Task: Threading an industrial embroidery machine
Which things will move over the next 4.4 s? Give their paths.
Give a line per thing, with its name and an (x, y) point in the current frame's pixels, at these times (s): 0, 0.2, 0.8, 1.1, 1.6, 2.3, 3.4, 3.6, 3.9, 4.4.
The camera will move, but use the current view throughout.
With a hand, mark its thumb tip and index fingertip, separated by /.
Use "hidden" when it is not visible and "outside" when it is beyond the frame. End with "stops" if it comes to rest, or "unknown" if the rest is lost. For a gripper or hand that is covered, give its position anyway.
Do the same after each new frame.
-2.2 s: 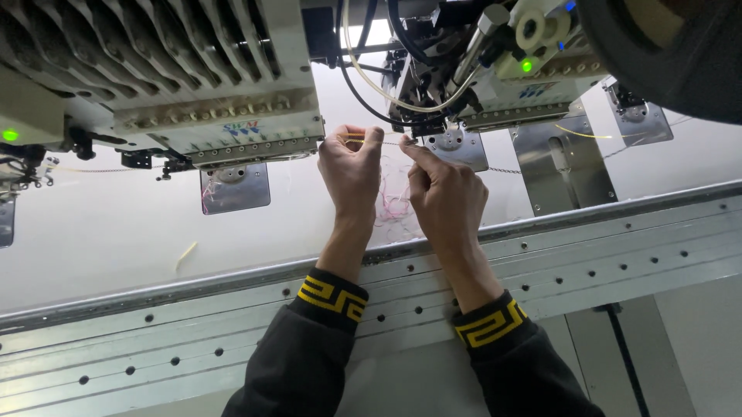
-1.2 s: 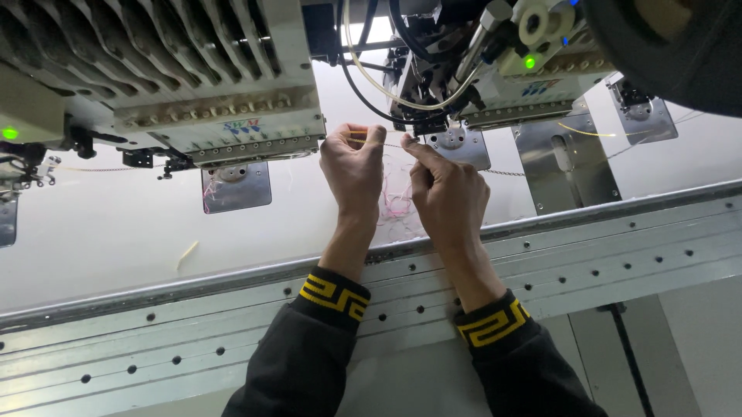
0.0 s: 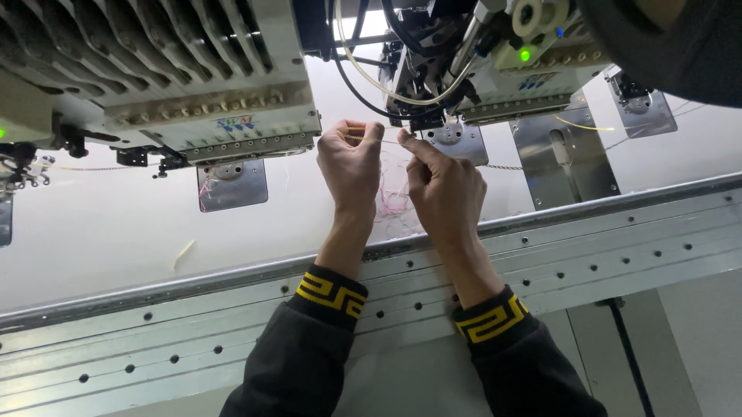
left hand: (379, 126)/(381, 131) (380, 122)/(382, 128) (374, 125)/(376, 132) (376, 126)/(378, 134) (378, 127)/(379, 132) (388, 120)/(389, 128) (398, 118)/(398, 124) (397, 119)/(397, 127) (390, 120)/(389, 130) (391, 124)/(393, 130)

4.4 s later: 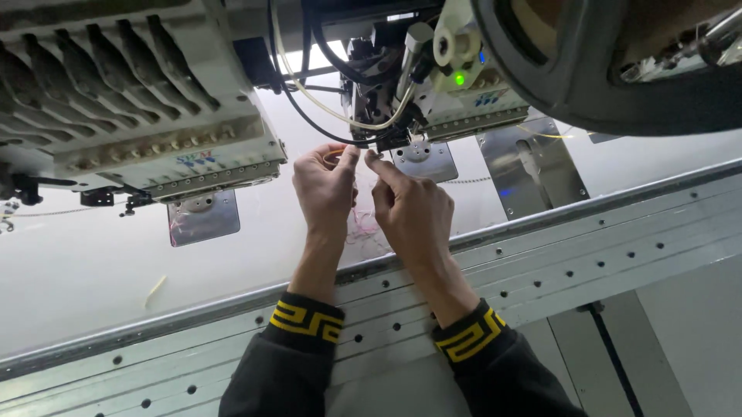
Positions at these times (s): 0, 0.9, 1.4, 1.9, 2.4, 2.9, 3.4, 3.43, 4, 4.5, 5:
thin gold sequin strip: (464, 181) (440, 193) (429, 199) (431, 217) (429, 215) (428, 218) (425, 217) (424, 216) (427, 216) (457, 180) (478, 183)
left hand: (357, 144)/(360, 149) (360, 146)/(360, 144) (362, 153)/(365, 146) (361, 152)/(366, 146) (364, 152)/(366, 146) (362, 149)/(365, 146) (370, 145)/(369, 143) (370, 144)/(370, 142) (372, 149)/(376, 145) stops
right hand: (383, 179)/(367, 158) (391, 169)/(388, 141) (377, 174)/(386, 140) (375, 172)/(381, 141) (383, 176)/(398, 137) (374, 178)/(382, 139) (368, 184)/(381, 140) (368, 185)/(381, 140) (373, 183)/(385, 138) (379, 181)/(396, 137) (412, 172)/(414, 137)

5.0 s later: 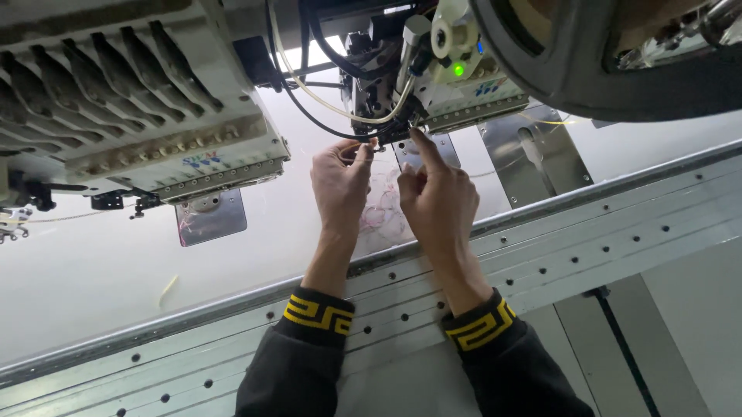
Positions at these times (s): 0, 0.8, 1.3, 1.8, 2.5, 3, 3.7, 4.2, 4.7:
thin gold sequin strip: (478, 175) (445, 184) (466, 172) (434, 179) (465, 164) (351, 147) (355, 141) (423, 132) (415, 129)
left hand: (372, 145)/(377, 140) (372, 143)/(375, 140) (368, 144)/(372, 141) (370, 141)/(372, 141) (370, 143)/(374, 146) (367, 142)/(373, 142) (370, 142)/(373, 146) (378, 147)/(385, 165) (403, 168)/(413, 128)
right hand: (412, 166)/(413, 131) (408, 171)/(407, 132) (399, 175)/(396, 142) (380, 184)/(397, 132) (380, 186)/(399, 133) (380, 185)/(399, 132) (380, 186)/(399, 132) (415, 139)/(415, 137) (415, 126)/(419, 137)

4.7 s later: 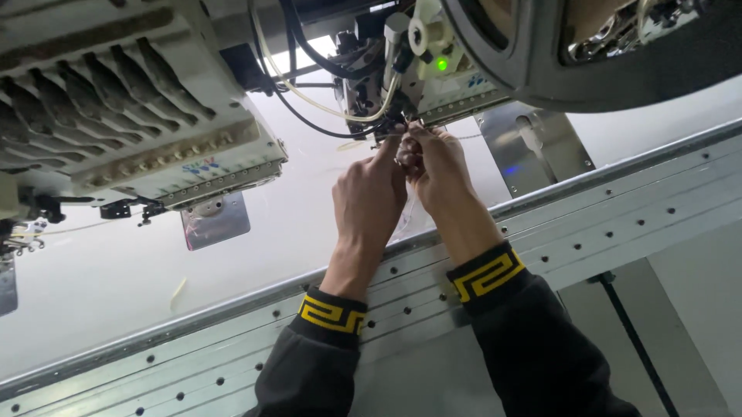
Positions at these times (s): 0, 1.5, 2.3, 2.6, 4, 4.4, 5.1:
left hand: (395, 166)/(404, 125) (409, 180)/(420, 148) (406, 178)/(410, 138) (408, 184)/(410, 129) (398, 176)/(403, 123) stops
right hand: (408, 122)/(412, 132) (425, 130)/(415, 139) stops

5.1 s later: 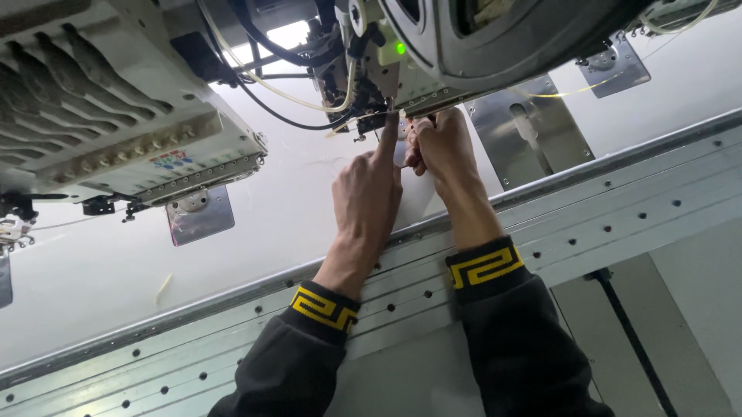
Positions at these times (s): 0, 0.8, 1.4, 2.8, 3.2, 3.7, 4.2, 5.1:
thin gold sequin strip: (402, 112) (401, 111) (400, 108) (372, 94) (373, 86) (371, 87) (373, 87) (376, 93)
left hand: (387, 168)/(395, 112) (391, 167)/(395, 113) (387, 132)/(378, 131) (392, 140)/(390, 133) (398, 151)/(401, 120) (386, 163)/(391, 117) (386, 162)/(392, 119) (385, 156)/(390, 122)

